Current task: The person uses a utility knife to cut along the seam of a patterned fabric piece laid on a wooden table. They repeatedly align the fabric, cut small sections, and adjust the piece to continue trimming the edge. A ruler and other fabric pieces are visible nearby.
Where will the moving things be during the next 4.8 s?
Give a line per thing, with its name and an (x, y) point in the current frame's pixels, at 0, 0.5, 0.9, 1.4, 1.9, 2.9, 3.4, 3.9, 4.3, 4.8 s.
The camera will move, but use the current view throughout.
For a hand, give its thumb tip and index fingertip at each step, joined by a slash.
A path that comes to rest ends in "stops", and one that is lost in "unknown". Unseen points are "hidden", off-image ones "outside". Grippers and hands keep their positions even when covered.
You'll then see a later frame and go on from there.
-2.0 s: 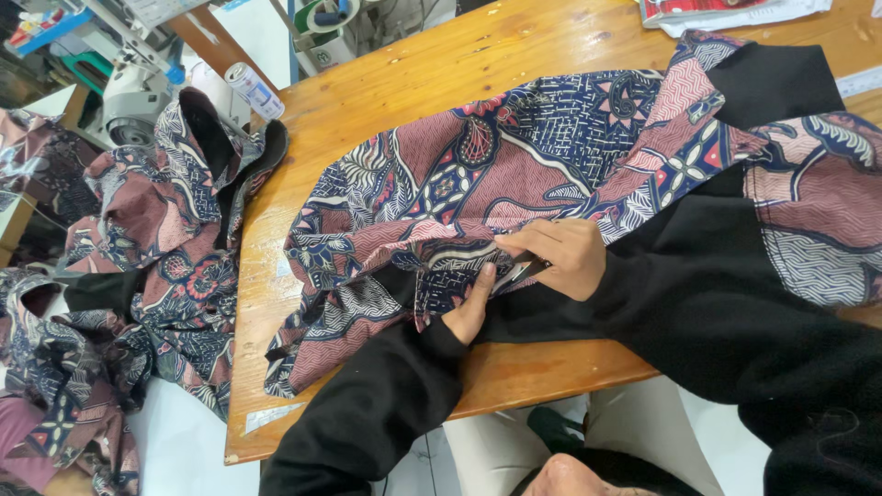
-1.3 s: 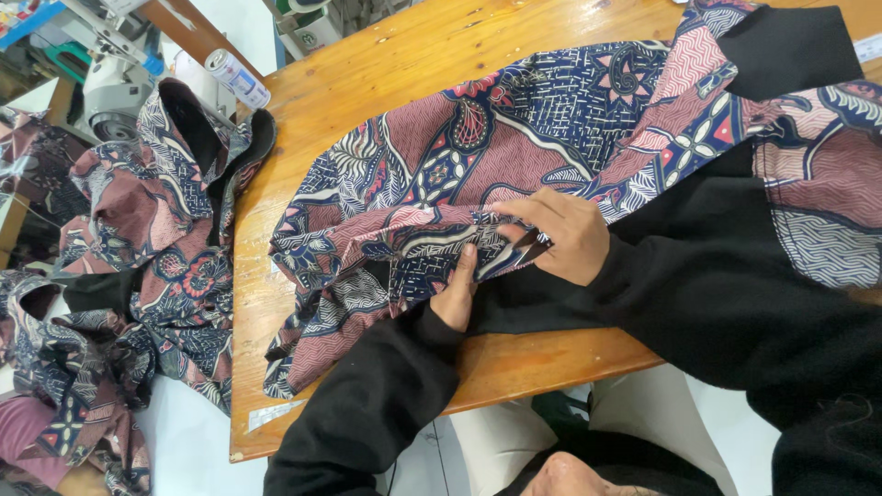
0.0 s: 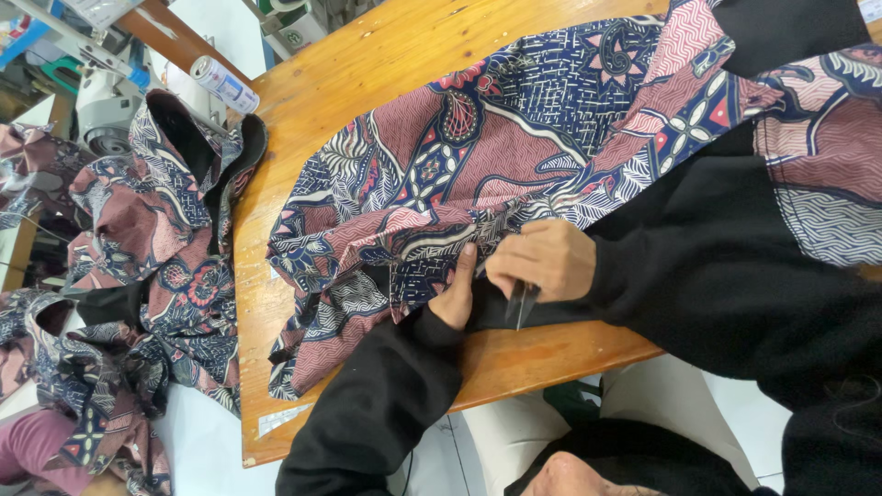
small black metal thread snips: (522, 300) (526, 205) (527, 204) (525, 207) (521, 214) (514, 240) (514, 240) (511, 209) (500, 216) (498, 219)
right hand: (501, 282)/(497, 277) (493, 224)/(482, 205) (494, 222)/(486, 206) (495, 223)/(484, 207) (495, 232)/(481, 219) (499, 230)/(489, 207) (505, 226)/(497, 213) (493, 228)/(477, 183) (494, 227)/(478, 199) (495, 226)/(473, 205)

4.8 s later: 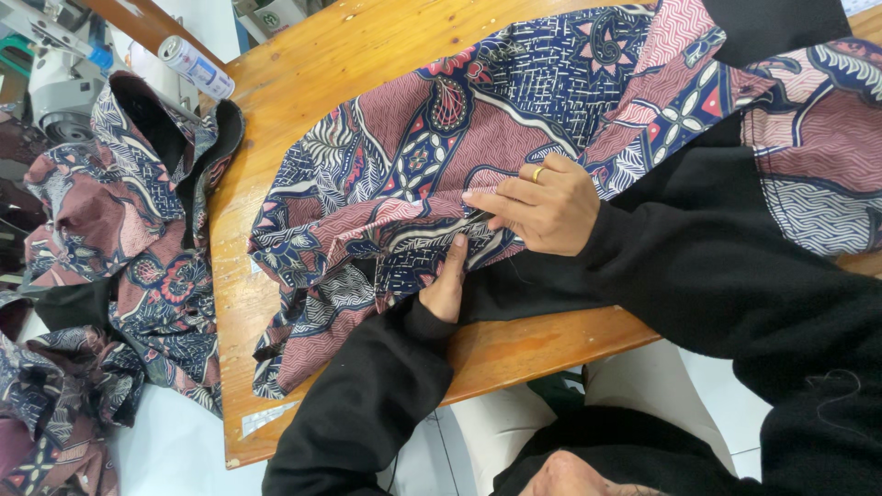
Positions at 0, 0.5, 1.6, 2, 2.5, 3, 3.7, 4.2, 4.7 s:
pink and navy batik shirt with black panels: (524, 157) (527, 156) (523, 165) (516, 172) (510, 156) (517, 163) (519, 158) (516, 159) (501, 167)
small black metal thread snips: (492, 212) (492, 213) (510, 224) (554, 163) (523, 173) (416, 260) (420, 261) (431, 255) (436, 254)
left hand: (457, 238)/(471, 226) (459, 240)/(473, 228) (465, 244)/(474, 230) (465, 240)/(478, 230) (381, 235)/(378, 223) (399, 245)/(394, 244) (403, 238)/(397, 243) (410, 238)/(406, 242) (409, 244)/(407, 243)
right hand: (489, 219)/(467, 197) (489, 215)/(470, 197) (488, 220)/(491, 200) (524, 165)/(528, 146) (497, 185)/(503, 141) (413, 252)/(383, 235) (403, 254)/(396, 241) (405, 240)/(396, 230) (403, 237)/(393, 230)

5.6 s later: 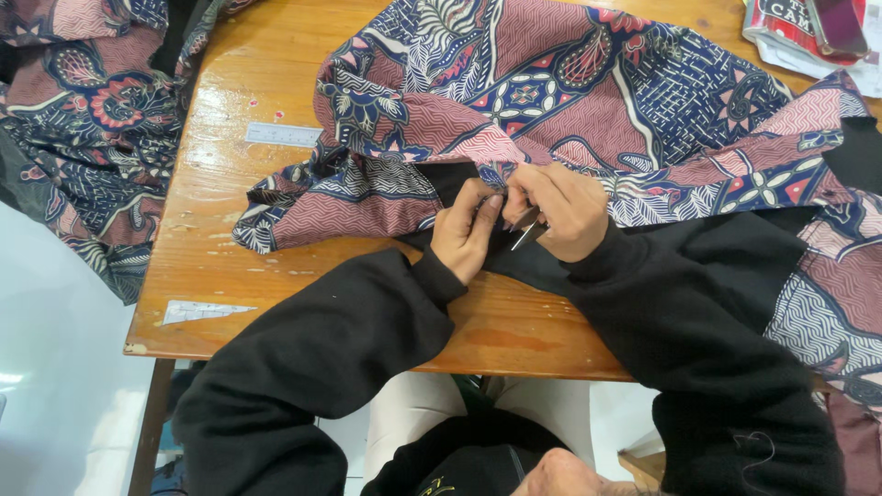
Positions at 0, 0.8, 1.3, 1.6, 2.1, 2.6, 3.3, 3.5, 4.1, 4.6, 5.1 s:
small black metal thread snips: (526, 229) (569, 191) (573, 193) (568, 216) (528, 318) (522, 270) (531, 266) (535, 280) (536, 267) (573, 257) (538, 254)
left hand: (497, 199)/(497, 196) (491, 198)/(492, 196) (491, 198)/(489, 197) (490, 203)/(492, 203) (495, 215)/(499, 211) (501, 225)/(501, 225) (498, 225)/(505, 213) (498, 224)/(504, 214) (498, 225)/(505, 214) (500, 229)/(501, 224) (502, 234)/(508, 225)
right hand: (516, 184)/(518, 179) (525, 177)/(527, 171) (535, 184)/(535, 179) (532, 188)/(531, 174) (494, 283)/(498, 267) (515, 221)/(513, 199) (520, 226)/(520, 206) (521, 231)/(519, 222) (517, 221)/(517, 203) (538, 218)/(544, 206) (528, 223)/(529, 219)

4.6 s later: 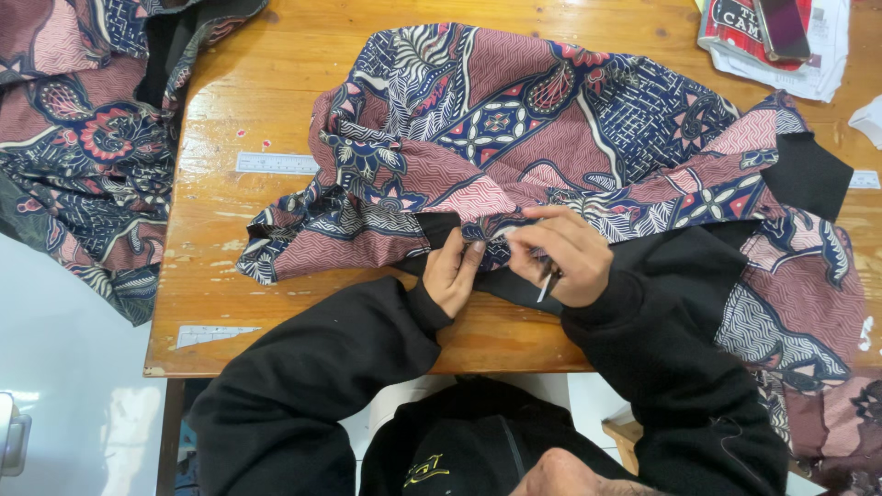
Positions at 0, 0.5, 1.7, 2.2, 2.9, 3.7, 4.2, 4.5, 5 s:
small black metal thread snips: (547, 278) (515, 273) (514, 228) (516, 233) (526, 230) (509, 234) stops
left hand: (479, 244)/(480, 239) (481, 250)/(487, 240) (466, 245)/(472, 226) (467, 250)/(475, 231) (470, 248)/(474, 233) (473, 250)/(467, 249) stops
right hand: (515, 241)/(519, 232) (505, 243)/(506, 240) (507, 236)/(485, 220) (517, 240)/(487, 225) (509, 240)/(496, 219) (506, 252)/(482, 230) stops

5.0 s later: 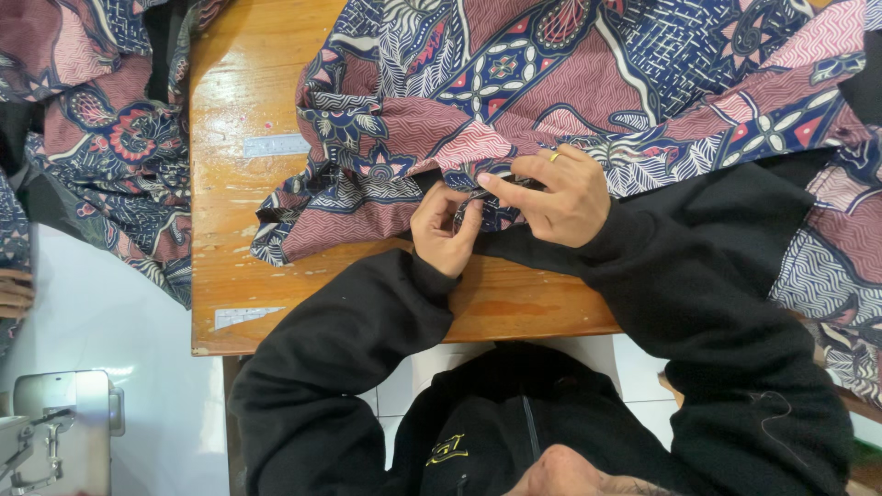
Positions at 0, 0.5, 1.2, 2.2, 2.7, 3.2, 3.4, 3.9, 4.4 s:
pink and navy batik shirt with black panels: (601, 123) (603, 121) (601, 123) (586, 120) (578, 119) (572, 117) stops
small black metal thread snips: (515, 179) (517, 181) (521, 182) (495, 238) (511, 235) (559, 193) (516, 238) (511, 244) (527, 236)
left hand: (480, 202)/(475, 201) (480, 201)/(475, 202) (479, 201)/(475, 199) (494, 200)/(480, 198) (491, 191)/(477, 189) (497, 196)/(482, 195) stops
right hand: (510, 198)/(484, 179) (520, 198)/(484, 179) (523, 195)/(487, 179) (495, 206)/(493, 188) (497, 199)/(489, 187) (522, 172)/(522, 167) (502, 197)/(496, 187) (505, 195)/(498, 185) (503, 200)/(499, 192)

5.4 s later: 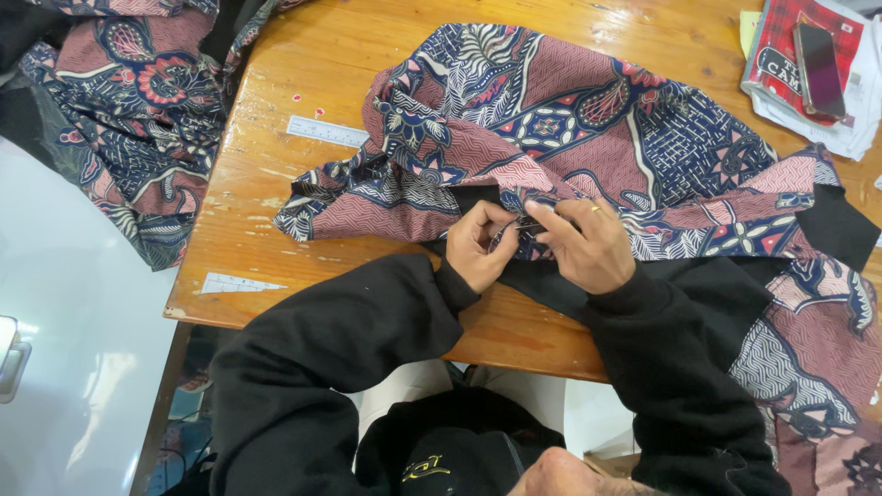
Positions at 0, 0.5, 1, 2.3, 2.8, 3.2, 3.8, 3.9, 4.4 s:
pink and navy batik shirt with black panels: (609, 190) (614, 192) (624, 197) (621, 205) (644, 197) (668, 206) (655, 203) stops
small black metal thread snips: (540, 223) (553, 222) (557, 218) (579, 204) (589, 205) (588, 207) (577, 211) stops
left hand: (516, 229)/(512, 224) (517, 234)/(515, 227) (515, 234)/(512, 229) (514, 233)/(518, 185) (509, 212)/(504, 207) (511, 214)/(507, 207) (507, 212)/(510, 200) stops
right hand: (542, 231)/(531, 201) (555, 237)/(533, 211) (554, 233)/(534, 208) (552, 204)/(562, 220) (565, 207)/(569, 191) (554, 242)/(569, 190) (555, 233)/(558, 198) (554, 232)/(555, 198) (564, 232)/(552, 199)

